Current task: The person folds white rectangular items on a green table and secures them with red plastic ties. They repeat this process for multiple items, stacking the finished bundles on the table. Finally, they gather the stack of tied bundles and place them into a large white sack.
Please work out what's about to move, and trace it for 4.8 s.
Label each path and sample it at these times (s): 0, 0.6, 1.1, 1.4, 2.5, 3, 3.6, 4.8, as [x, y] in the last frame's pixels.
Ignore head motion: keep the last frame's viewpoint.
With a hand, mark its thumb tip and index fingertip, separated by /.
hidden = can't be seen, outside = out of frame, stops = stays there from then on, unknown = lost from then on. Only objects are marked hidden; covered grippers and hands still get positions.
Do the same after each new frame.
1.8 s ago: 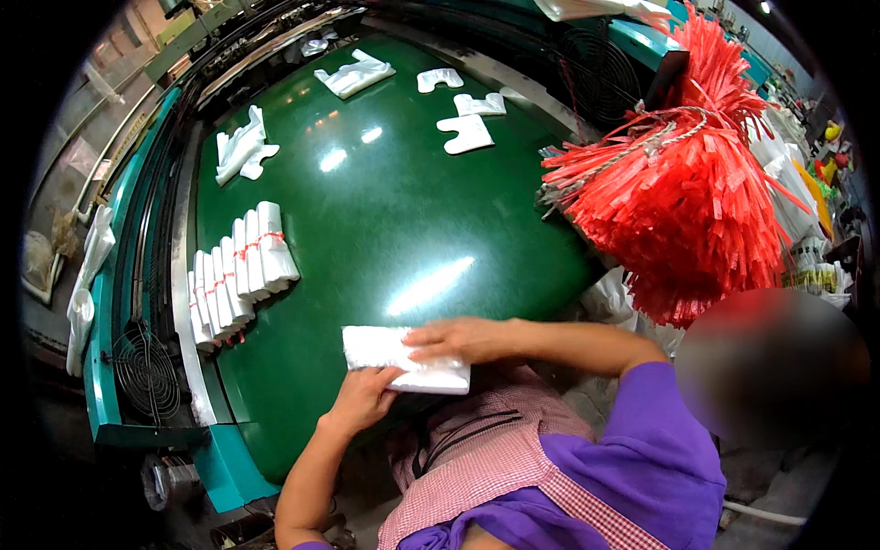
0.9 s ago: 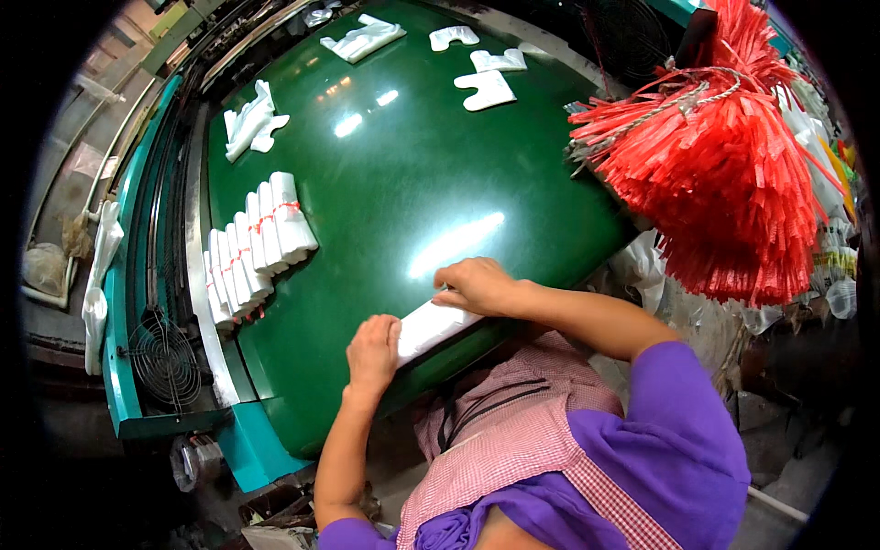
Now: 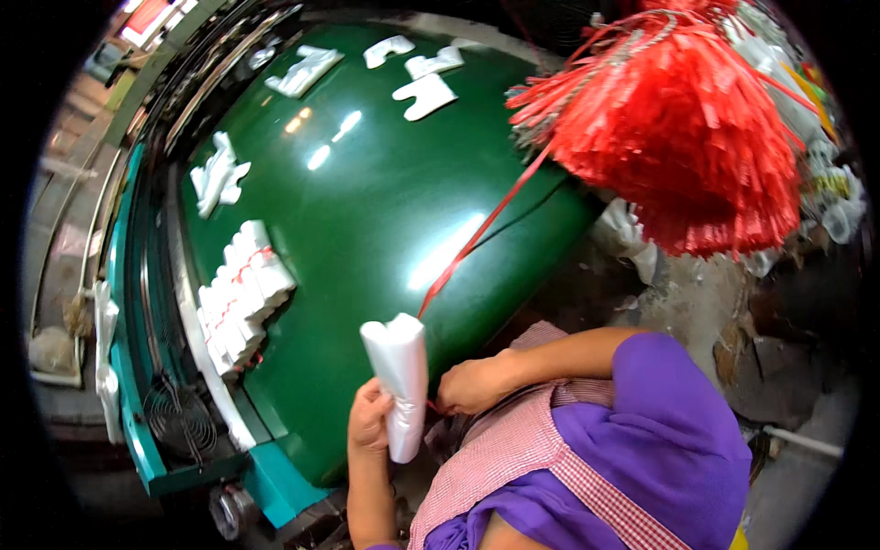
white plastic bag bundle: [400, 382] [429, 338] [436, 324] [422, 332] [276, 269] [274, 257] stops
red plastic tie: [474, 241] [389, 287] [375, 298] [375, 341] [274, 273] [265, 255] stops
left hand: [384, 394]/[393, 376] [404, 336]/[394, 312] [398, 328]/[400, 332] [425, 351]/[421, 353] [311, 384]/[306, 380] [290, 398]/[284, 392] unknown
right hand: [452, 405]/[453, 404] [407, 330]/[408, 337] [413, 352]/[420, 354] [409, 341]/[401, 338] [277, 324]/[270, 280] [342, 314]/[326, 275] [356, 296]/[347, 258] [357, 275]/[350, 240]

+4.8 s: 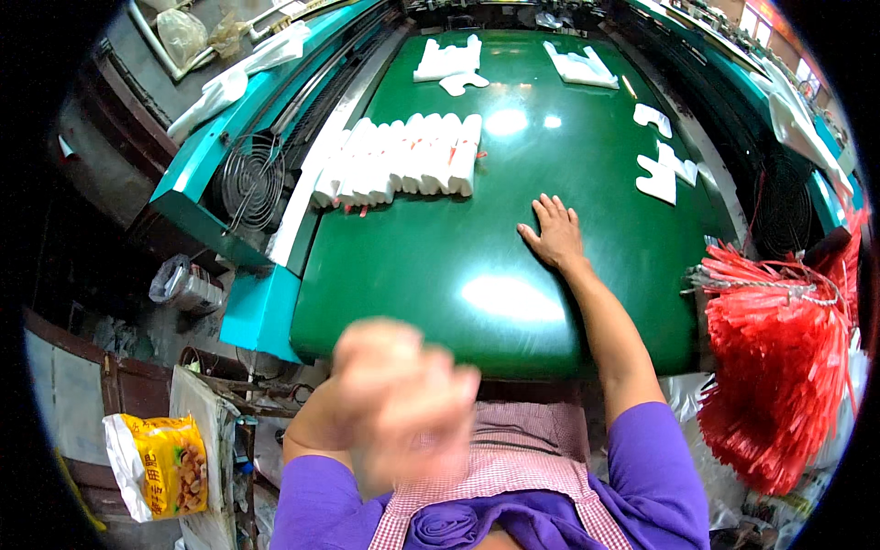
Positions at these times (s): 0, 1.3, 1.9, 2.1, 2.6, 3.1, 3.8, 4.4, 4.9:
white plastic bag bundle: [583, 69] [586, 81] [576, 120] [580, 120] [575, 111] [554, 185] [528, 239] [513, 263] [514, 251]
left hand: [467, 394]/[475, 410] [459, 169]/[459, 161] [457, 167]/[458, 158] [457, 166]/[457, 156] [458, 157]/[459, 145] [481, 235]/[471, 198] [467, 277]/[466, 252] [437, 323]/[456, 308] [496, 290]/[501, 281]
right hand: [525, 225]/[541, 199] [562, 96]/[575, 97] [558, 150]/[568, 140] [558, 147]/[568, 139] [557, 137]/[566, 130] [543, 214]/[538, 210] [526, 278]/[532, 250] [562, 379]/[546, 333] [519, 290]/[521, 284]

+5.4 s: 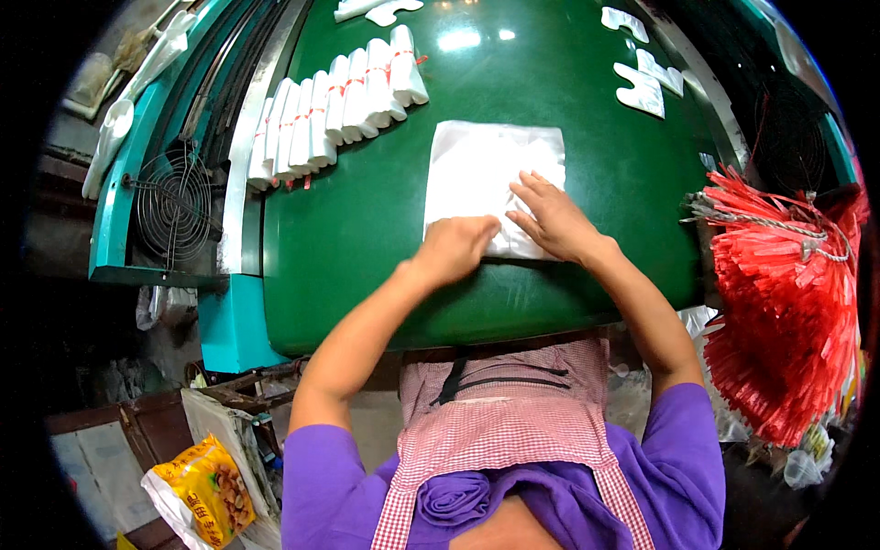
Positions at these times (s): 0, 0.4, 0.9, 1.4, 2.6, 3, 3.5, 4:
white plastic bag bundle: [495, 188] [499, 184] [499, 258] [510, 259] [465, 285] [432, 248] [476, 277] [508, 245]
red plastic tie: hidden hidden hidden hidden [663, 189] [470, 287] [470, 243] [486, 195]
left hand: [493, 238]/[493, 232] [491, 243]/[494, 230] [459, 295]/[474, 283] [483, 279]/[492, 261] [470, 282]/[472, 268] [432, 248]/[437, 231] [478, 259]/[484, 238] [493, 214]/[487, 225]
right hand: [511, 225]/[516, 182] [513, 267]/[510, 225] [544, 259]/[526, 229] [554, 288]/[531, 265] [606, 195]/[592, 205] [522, 359]/[522, 351] [499, 272]/[482, 265] [510, 223]/[506, 232]

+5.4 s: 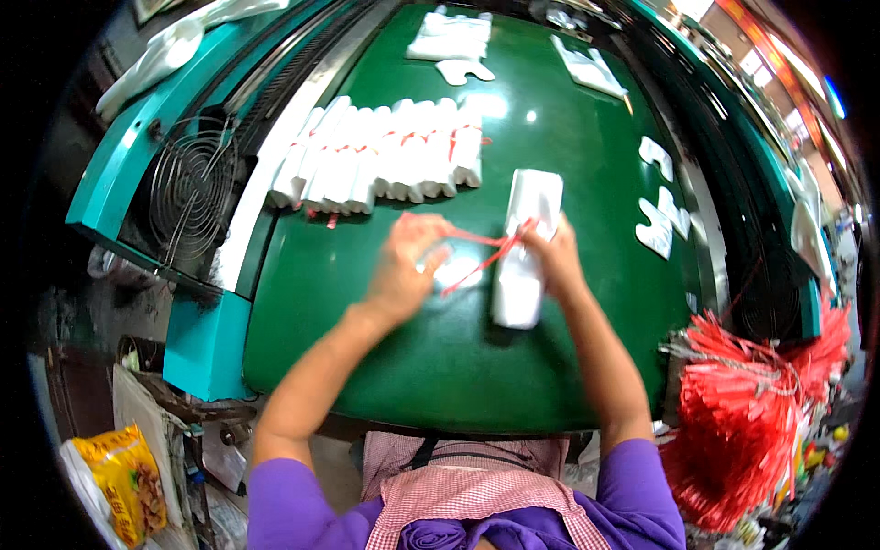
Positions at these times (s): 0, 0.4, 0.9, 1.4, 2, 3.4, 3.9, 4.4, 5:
white plastic bag bundle: [527, 247] [460, 143] [445, 172] [443, 164] [498, 253] hidden hidden hidden hidden
red plastic tie: [505, 242] [452, 133] [437, 165] [435, 159] [492, 243] hidden hidden hidden hidden
stack of tied white bundles: [375, 155] [371, 163] [369, 174] [377, 172] [408, 249] [474, 270] [480, 221] [480, 239] [474, 250]
left hand: [439, 251]/[439, 226] [409, 163]/[379, 132] [403, 178]/[390, 145] [345, 148]/[326, 125] [372, 240]/[355, 198] [403, 271]/[407, 270] [426, 140]/[423, 141] [413, 235]/[397, 220] [341, 368]/[346, 353]
right hand: [521, 228]/[530, 213] [428, 157]/[468, 120] [413, 193]/[458, 152] [413, 189]/[454, 144] [467, 280]/[517, 226] [490, 252]/[459, 181] [530, 176]/[545, 166] [540, 252]/[555, 236] [532, 239]/[560, 206]

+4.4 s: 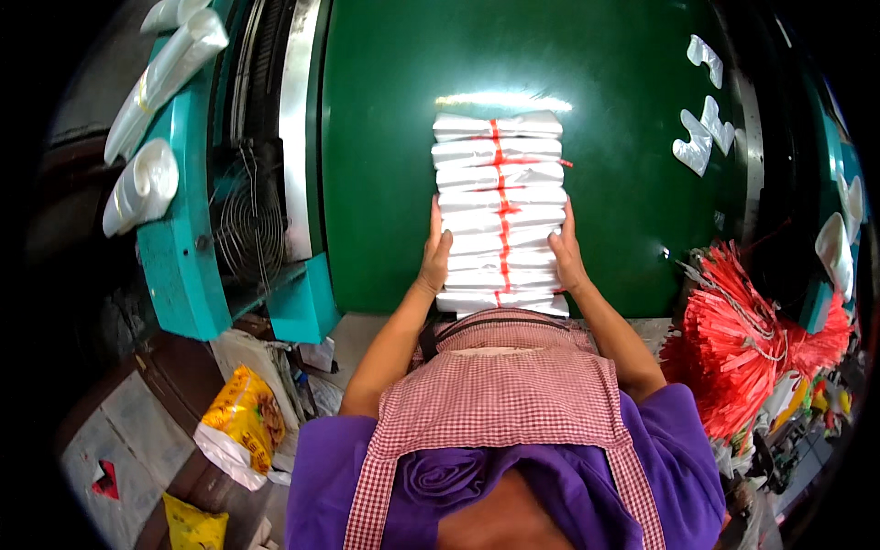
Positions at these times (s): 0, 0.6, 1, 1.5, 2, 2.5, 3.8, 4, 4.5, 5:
stack of tied white bundles: [502, 213] [497, 229] [501, 242] [486, 291] [473, 306] [367, 427] [232, 478] [227, 478] [232, 471] [214, 466]
left hand: [448, 230]/[432, 199] [413, 314]/[414, 295] [476, 324]/[471, 327] [457, 301]/[399, 268] [447, 310]/[390, 287] [353, 439]/[311, 436] [236, 479]/[229, 478] [212, 462]/[206, 459] [218, 453]/[212, 443] [237, 483]/[227, 478]
right hand: [548, 234]/[569, 197] [542, 223]/[572, 182] [479, 214]/[447, 157] [529, 299]/[557, 237] [511, 299]/[535, 236] [388, 416]/[361, 384] [225, 456]/[208, 452] [223, 455]/[209, 449] [206, 461]/[204, 459] [238, 492]/[235, 491]

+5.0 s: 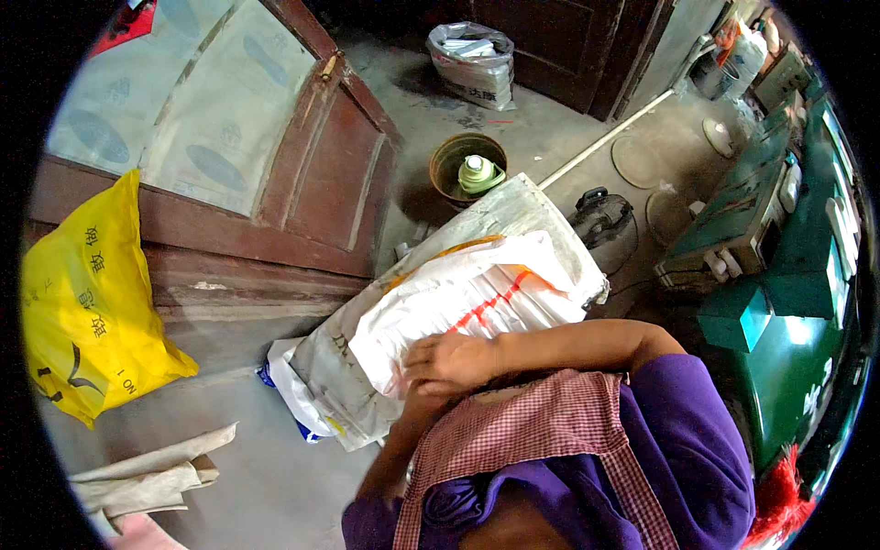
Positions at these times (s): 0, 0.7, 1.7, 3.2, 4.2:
stack of tied white bundles: [484, 305] [483, 308] [484, 305] [528, 288] hidden
yellow and white sack: [467, 300] [467, 306] [473, 314] [578, 294] [785, 336]
left hand: [464, 379]/[458, 350] [430, 388]/[397, 373] [454, 410]/[421, 388] [548, 281]/[548, 256] [788, 347]/[793, 343]
right hand: [431, 395]/[412, 383] [469, 401]/[443, 396] [457, 386]/[431, 384] [615, 348]/[623, 295] [757, 408]/[758, 405]

